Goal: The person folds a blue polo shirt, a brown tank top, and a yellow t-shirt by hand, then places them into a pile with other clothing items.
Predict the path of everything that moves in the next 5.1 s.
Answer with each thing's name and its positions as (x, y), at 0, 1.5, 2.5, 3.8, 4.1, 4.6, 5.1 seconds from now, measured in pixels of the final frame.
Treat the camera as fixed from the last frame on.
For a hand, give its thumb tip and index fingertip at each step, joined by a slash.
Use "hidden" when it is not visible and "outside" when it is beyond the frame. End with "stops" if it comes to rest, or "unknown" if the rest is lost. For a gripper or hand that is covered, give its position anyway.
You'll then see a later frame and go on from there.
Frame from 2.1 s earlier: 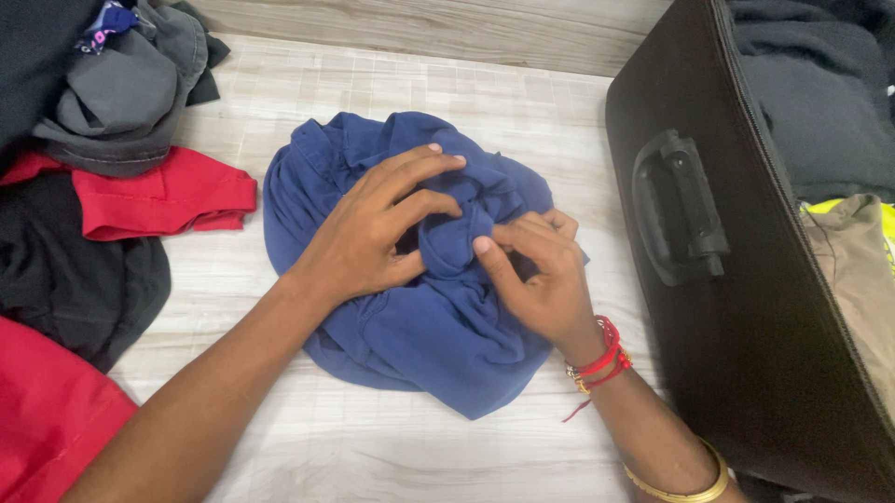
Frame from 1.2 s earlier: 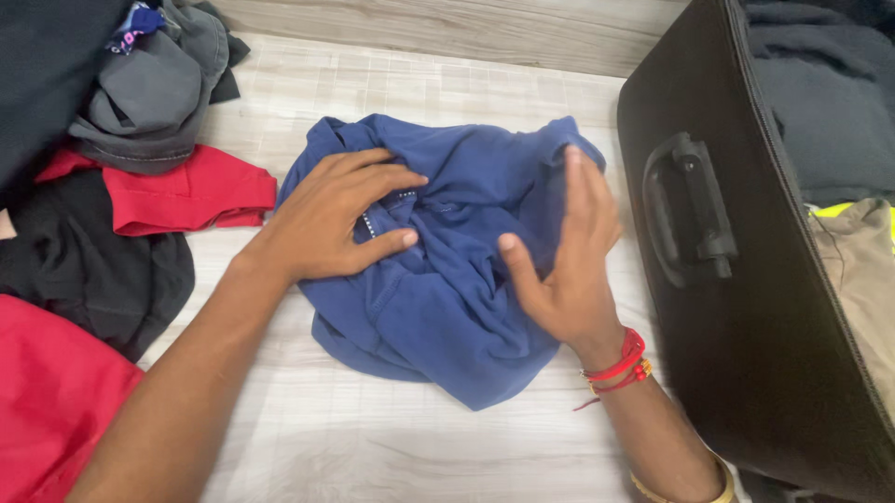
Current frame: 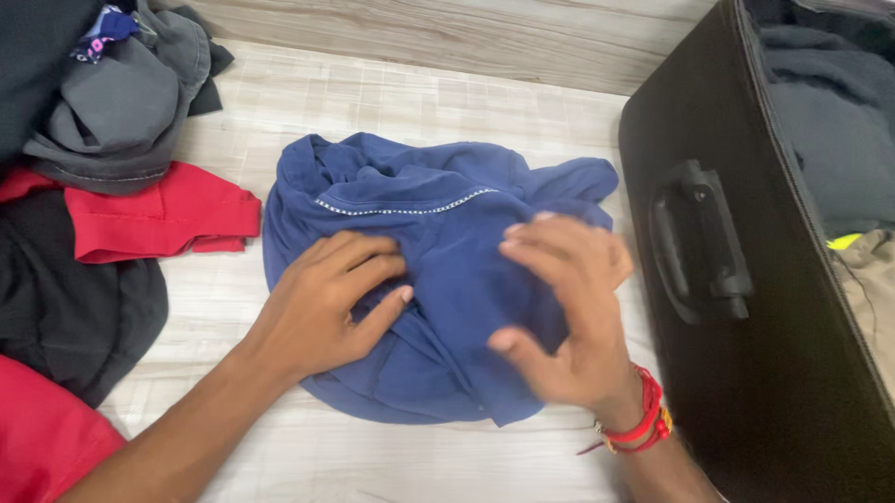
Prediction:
blue polo shirt: (441, 272) (434, 263) (448, 254) (405, 257) (390, 273) (397, 300) (377, 298)
left hand: (406, 300)/(400, 269) (335, 205)/(334, 199) (423, 293)/(416, 273) (26, 178)/(87, 214) (29, 158)/(54, 169) (306, 217)/(299, 192) (113, 124)/(135, 142)
right hand: (495, 314)/(519, 241) (539, 273)/(533, 239) (494, 298)/(501, 287) (501, 264)/(513, 234) (491, 340)/(492, 320) (488, 301)/(496, 262) (478, 336)/(481, 285)

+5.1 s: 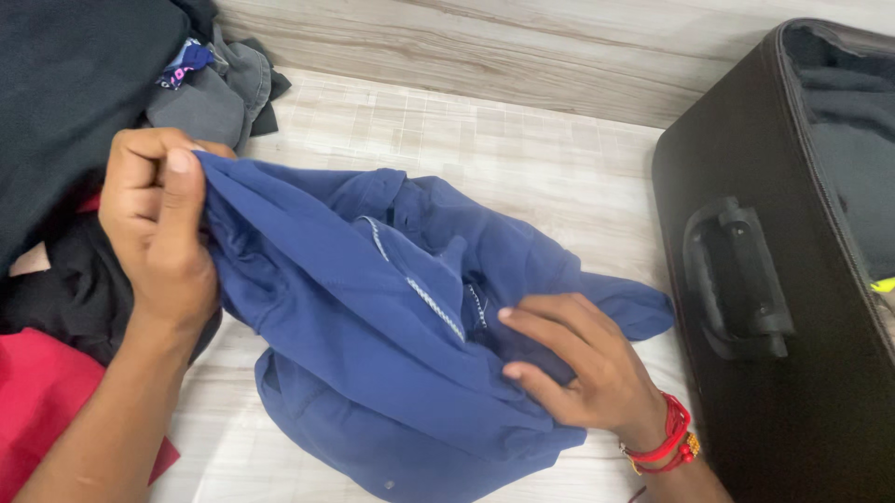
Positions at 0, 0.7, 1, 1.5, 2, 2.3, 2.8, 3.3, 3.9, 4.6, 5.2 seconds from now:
blue polo shirt: (413, 328) (414, 342) (430, 333) (424, 350) (425, 337) (438, 351) (446, 312) (470, 331) (410, 268) (381, 211) (396, 311)
left hand: (192, 153)/(207, 168) (306, 203)/(313, 196) (272, 203)/(266, 213) (342, 305)/(338, 269) (326, 241)/(326, 233) (380, 327)/(363, 302) (425, 416)/(450, 360) (431, 187)/(504, 184) (366, 252)/(347, 245) (140, 216)/(135, 207) (95, 483)/(110, 442)
right hand: (507, 373)/(513, 321) (492, 365)/(485, 343) (664, 309)/(657, 307) (509, 379)/(497, 315) (512, 338)/(515, 316) (592, 300)/(619, 287) (530, 366)/(568, 350) (578, 322)/(605, 250) (557, 374)/(526, 344) (572, 290)/(605, 237) (692, 440)/(645, 360)

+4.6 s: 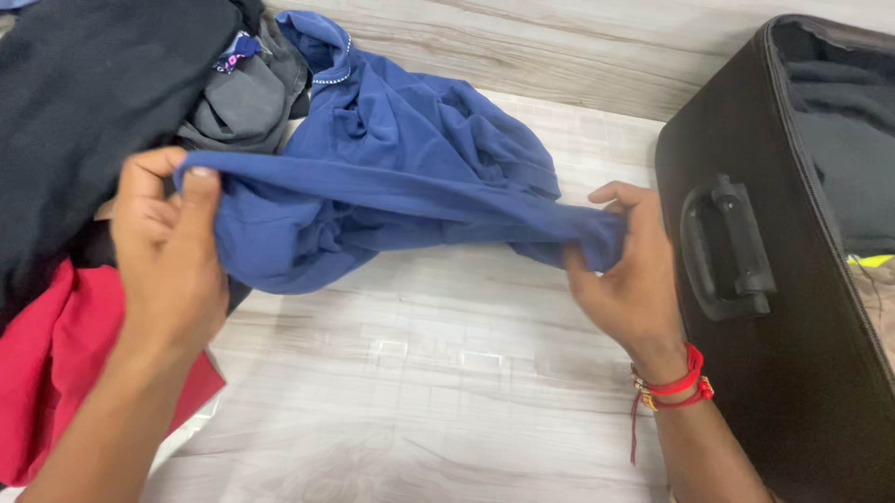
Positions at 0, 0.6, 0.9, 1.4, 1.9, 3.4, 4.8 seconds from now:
blue polo shirt: (399, 182) (410, 273) (417, 282) (408, 246) (391, 253) (380, 260) outside
left hand: (204, 170)/(198, 164) (149, 410)/(159, 380) (224, 385)/(226, 331) (421, 397)/(380, 312) (413, 456)/(419, 374) (350, 432)/(297, 350) outside
right hand: (566, 248)/(594, 198) (673, 380)/(631, 311) (627, 437)/(614, 361) (460, 449)/(441, 401) (504, 299)/(507, 238) (511, 162)/(512, 114) unknown

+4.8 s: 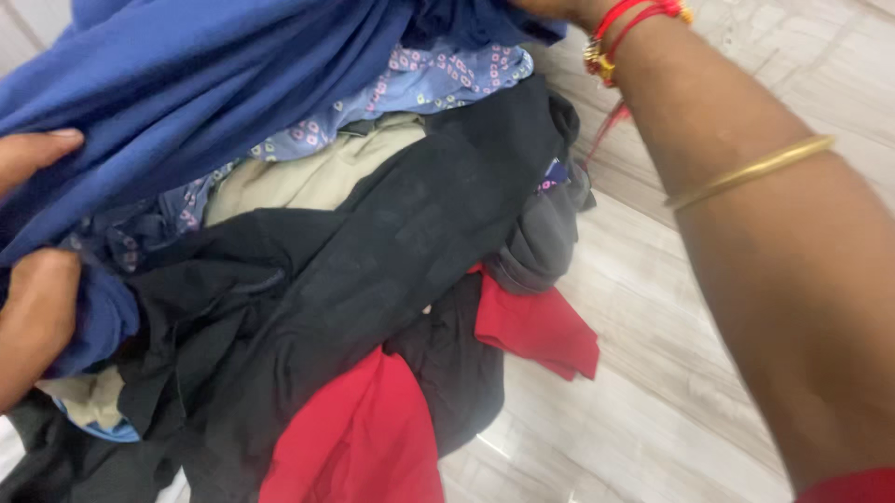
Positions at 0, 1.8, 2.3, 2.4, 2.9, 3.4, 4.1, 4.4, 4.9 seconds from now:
blue polo shirt: (224, 84) (356, 54) hidden hidden hidden hidden hidden hidden hidden
left hand: (73, 237)/(85, 166) (293, 234)/(207, 129) (626, 460)/(668, 412) (624, 419)/(653, 372) outside unknown

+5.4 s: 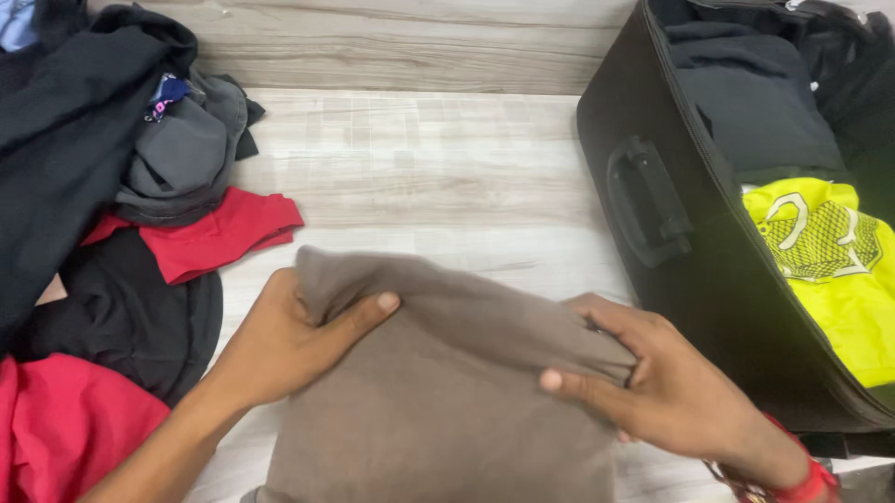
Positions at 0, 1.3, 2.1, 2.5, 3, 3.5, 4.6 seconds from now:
brown shirt: (447, 391) (426, 323) (410, 289) (391, 246) (378, 233) (389, 254) (378, 218)
left hand: (385, 309)/(384, 301) (347, 146)/(332, 114) (356, 223)/(359, 206) (264, 176)/(251, 137) (389, 307)/(371, 299) (395, 346)/(393, 320) (361, 306)/(368, 282)
right hand: (553, 375)/(553, 322) (527, 158)/(544, 106) (468, 214)/(458, 200) (516, 186)/(535, 146) (477, 218)/(474, 208) (504, 206)/(496, 189) (472, 284)/(471, 254)

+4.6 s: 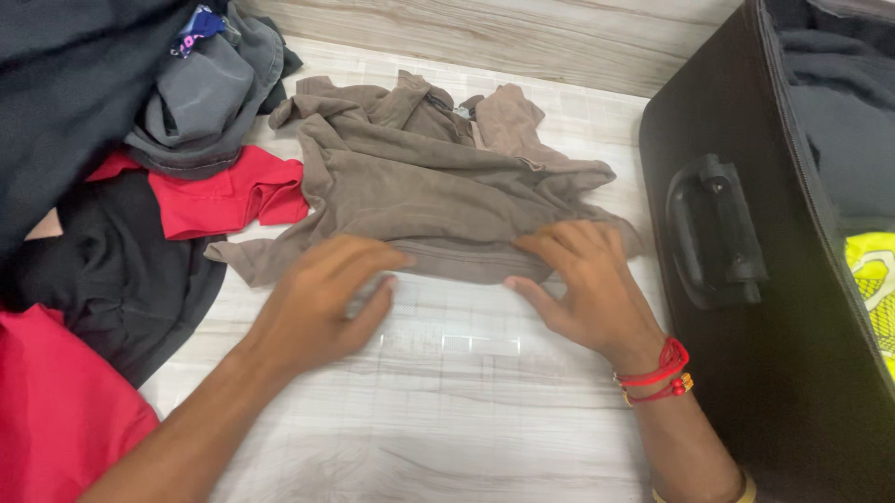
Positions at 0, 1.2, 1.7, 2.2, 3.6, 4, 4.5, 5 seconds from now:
brown shirt: (427, 189) (432, 204) (429, 188) (437, 192) (439, 207) (443, 221) (440, 200) (441, 184)
left hand: (392, 282)/(404, 258) (421, 311)/(390, 303) (453, 294)/(452, 271) (469, 352)/(483, 337) (412, 286)/(427, 231) (378, 298)/(390, 235) (394, 263)/(387, 238) (404, 241)/(400, 229)
right hand: (514, 280)/(521, 246) (561, 234)/(560, 213) (483, 283)/(488, 273) (547, 242)/(539, 253) (484, 306)/(478, 292) (595, 239)/(591, 229) (528, 238)/(535, 201) (533, 243)/(535, 227)

